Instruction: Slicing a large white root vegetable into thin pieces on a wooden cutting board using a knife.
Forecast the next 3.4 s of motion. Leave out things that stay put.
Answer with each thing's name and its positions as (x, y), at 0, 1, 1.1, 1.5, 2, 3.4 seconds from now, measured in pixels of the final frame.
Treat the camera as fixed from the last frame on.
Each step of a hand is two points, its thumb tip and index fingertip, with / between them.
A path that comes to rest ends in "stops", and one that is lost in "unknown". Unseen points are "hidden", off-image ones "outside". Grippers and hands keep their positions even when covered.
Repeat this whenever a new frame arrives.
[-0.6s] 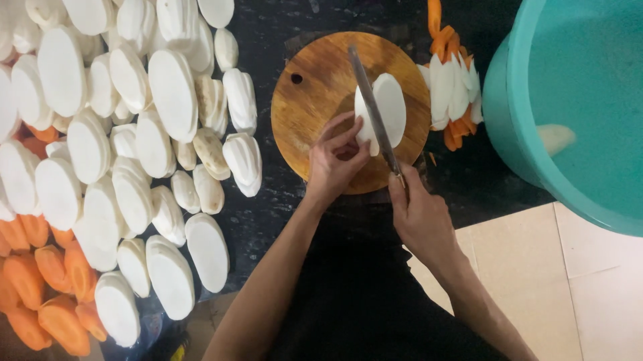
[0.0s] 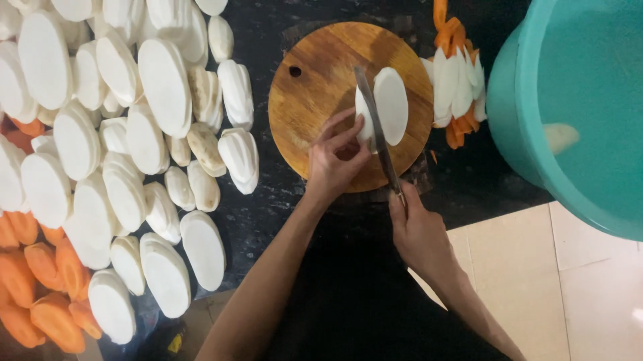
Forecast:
right hand: (386, 195)/(390, 185) (387, 187)/(393, 171) (388, 192)/(392, 175) (386, 202)/(388, 189) (376, 179)/(380, 170) (394, 194)/(391, 177)

